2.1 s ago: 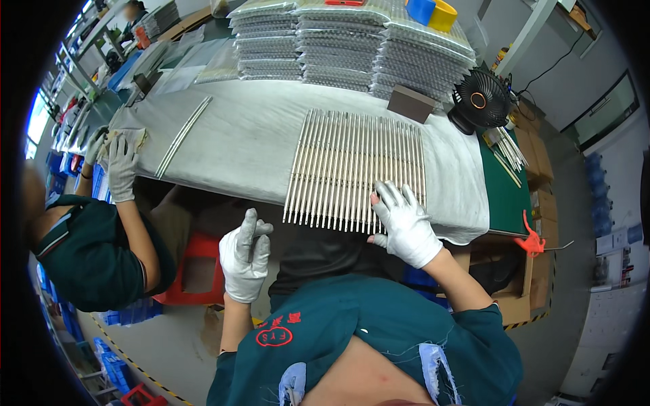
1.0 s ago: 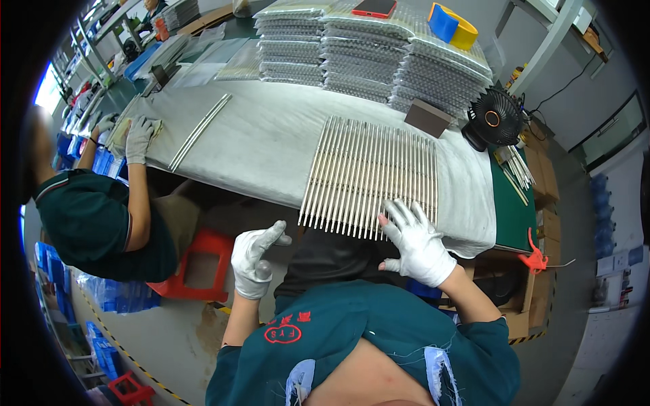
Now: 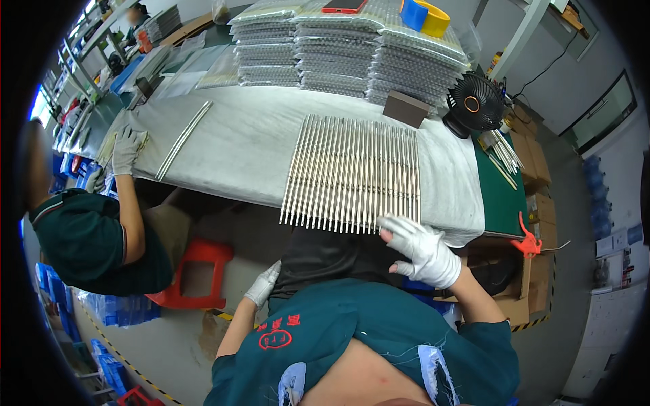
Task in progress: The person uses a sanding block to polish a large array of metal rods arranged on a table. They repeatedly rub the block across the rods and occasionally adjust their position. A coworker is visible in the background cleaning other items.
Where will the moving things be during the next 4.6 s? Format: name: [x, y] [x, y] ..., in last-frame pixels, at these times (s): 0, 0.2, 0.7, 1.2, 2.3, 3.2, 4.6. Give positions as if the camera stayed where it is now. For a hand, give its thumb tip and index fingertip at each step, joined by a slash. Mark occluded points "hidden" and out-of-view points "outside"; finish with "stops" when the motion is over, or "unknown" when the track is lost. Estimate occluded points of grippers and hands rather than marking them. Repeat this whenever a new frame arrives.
left hand: [279, 264]/[283, 262] [275, 266]/[279, 262] [299, 259]/[285, 239] [292, 251]/[288, 242] [295, 230]/[291, 228] [292, 246]/[291, 242] [336, 247]/[301, 163]
right hand: [389, 270]/[382, 232] [365, 270]/[364, 263] [329, 262]/[347, 271] [339, 258]/[354, 267] [338, 255]/[345, 267] [338, 262]/[343, 271] [272, 286]/[282, 266]

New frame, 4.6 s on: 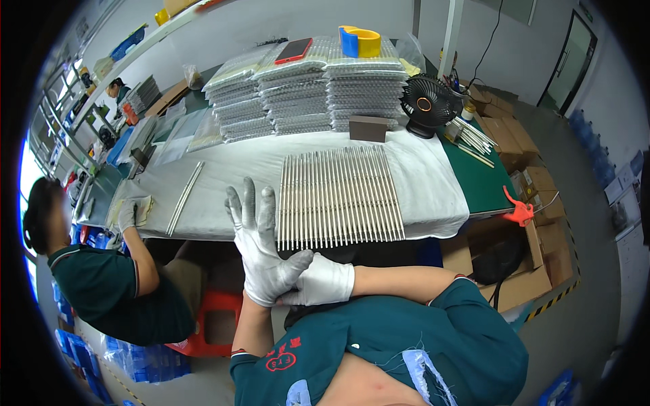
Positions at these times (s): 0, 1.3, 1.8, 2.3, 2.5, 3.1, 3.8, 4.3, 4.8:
left hand: [316, 252]/[272, 190] [204, 237]/[224, 208] [293, 247]/[244, 201] [307, 240]/[255, 195] [311, 244]/[252, 199] [211, 249]/[240, 203] [210, 234]/[237, 196] [201, 246]/[244, 198] [173, 264]/[193, 220]
right hand: [280, 306]/[287, 289] [284, 302]/[288, 294] [284, 303]/[293, 285] [285, 292]/[296, 280] [283, 293]/[292, 290] [280, 296]/[278, 277] [283, 297]/[289, 292] [280, 292]/[289, 285] [292, 296]/[293, 291]

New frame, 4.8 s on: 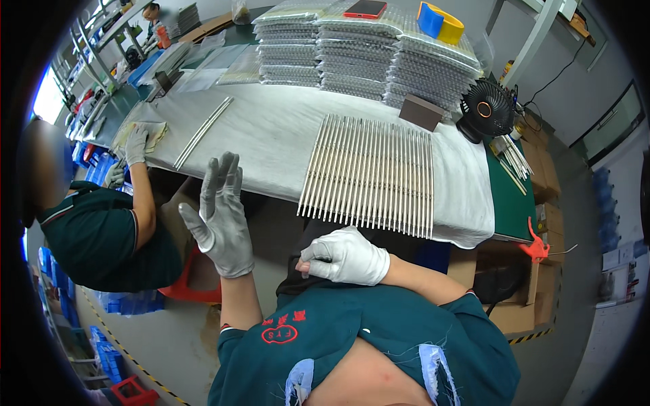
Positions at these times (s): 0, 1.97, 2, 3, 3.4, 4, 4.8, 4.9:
brown sanding block: [420, 113] [373, 110] [373, 111] [396, 115] [392, 116] [447, 133] [446, 162] [432, 165]
left hand: [177, 208]/[213, 160] [410, 253]/[428, 214] [409, 253]/[426, 214] [432, 259]/[450, 228] [427, 256]/[445, 227] [427, 243]/[436, 212] [427, 254]/[437, 224] [427, 255]/[436, 226]
right hand: [304, 269]/[305, 264] [390, 104]/[382, 108] [391, 104]/[382, 108] [413, 108]/[406, 109] [409, 109]/[401, 111] [458, 137]/[465, 129] [454, 174]/[451, 148] [444, 176]/[437, 150]

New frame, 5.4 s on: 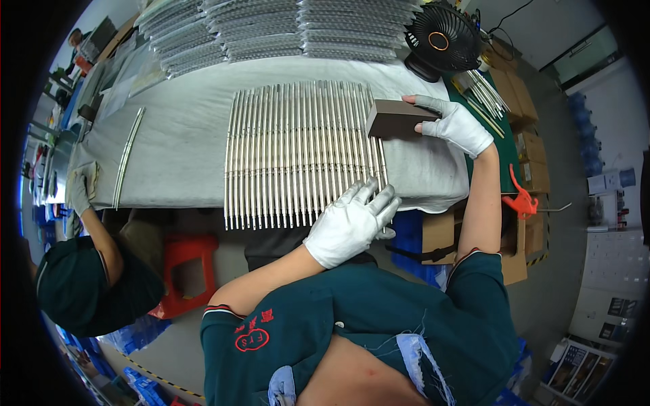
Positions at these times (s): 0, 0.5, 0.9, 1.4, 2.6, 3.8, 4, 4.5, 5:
brown sanding block: [400, 119] [380, 130] [383, 128] [404, 97] [339, 59] [333, 57] [342, 51] [417, 104] [418, 113]
left hand: [389, 234]/[394, 198] [390, 232]/[397, 197] [392, 232]/[398, 196] [393, 238]/[400, 193] [392, 228]/[399, 195] [397, 226]/[397, 180] [386, 227]/[389, 183] [373, 221]/[376, 183] [374, 222]/[376, 188]
right hand: [412, 131]/[396, 101] [401, 140]/[386, 108] [408, 138]/[394, 106] [426, 111]/[405, 97] [349, 62]/[352, 43] [340, 61]/[349, 41] [353, 60]/[366, 32] [424, 117]/[439, 92] [425, 129]/[442, 100]

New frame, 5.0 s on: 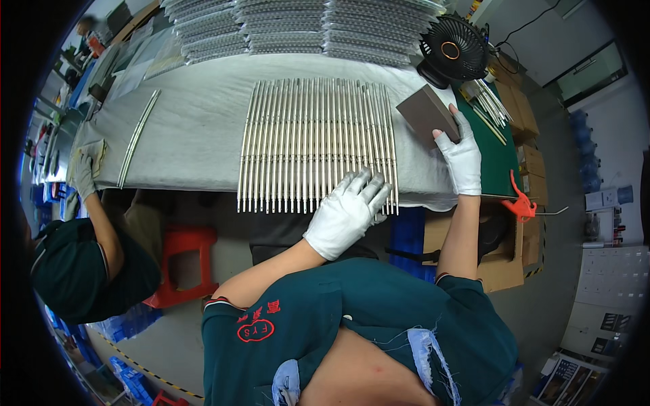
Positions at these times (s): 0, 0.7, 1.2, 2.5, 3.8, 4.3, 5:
brown sanding block: [428, 116] [421, 129] [365, 141] [407, 100] [434, 108] [435, 119] [435, 117]
left hand: [381, 217]/[386, 183] [384, 223]/[386, 191] [385, 223]/[387, 190] [384, 231]/[393, 183] unknown
right hand: [434, 130]/[450, 105] [437, 150]/[438, 115] [393, 152]/[378, 123] [423, 115]/[412, 103] [437, 122]/[461, 99] [443, 133]/[462, 107] [445, 132]/[468, 108]

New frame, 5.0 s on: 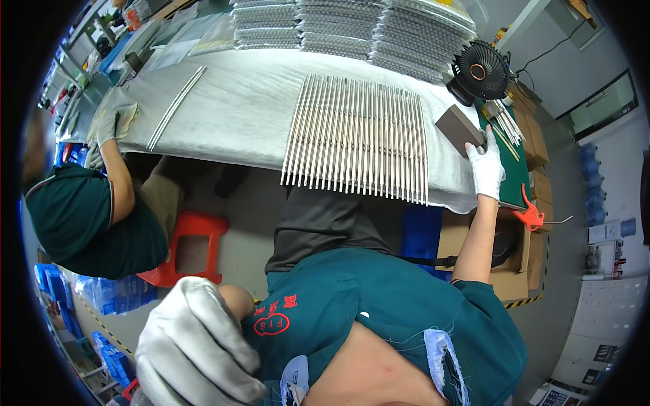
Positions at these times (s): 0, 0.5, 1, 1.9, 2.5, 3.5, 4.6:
brown sanding block: [459, 130] [460, 131] [459, 130] [459, 132] [411, 111] [347, 140] [421, 76]
right hand: [467, 144]/[489, 124] [465, 141]/[488, 120] [463, 140]/[487, 118] [465, 144]/[487, 118] [422, 126]/[434, 96] [370, 153]/[354, 124] [427, 90]/[442, 67]

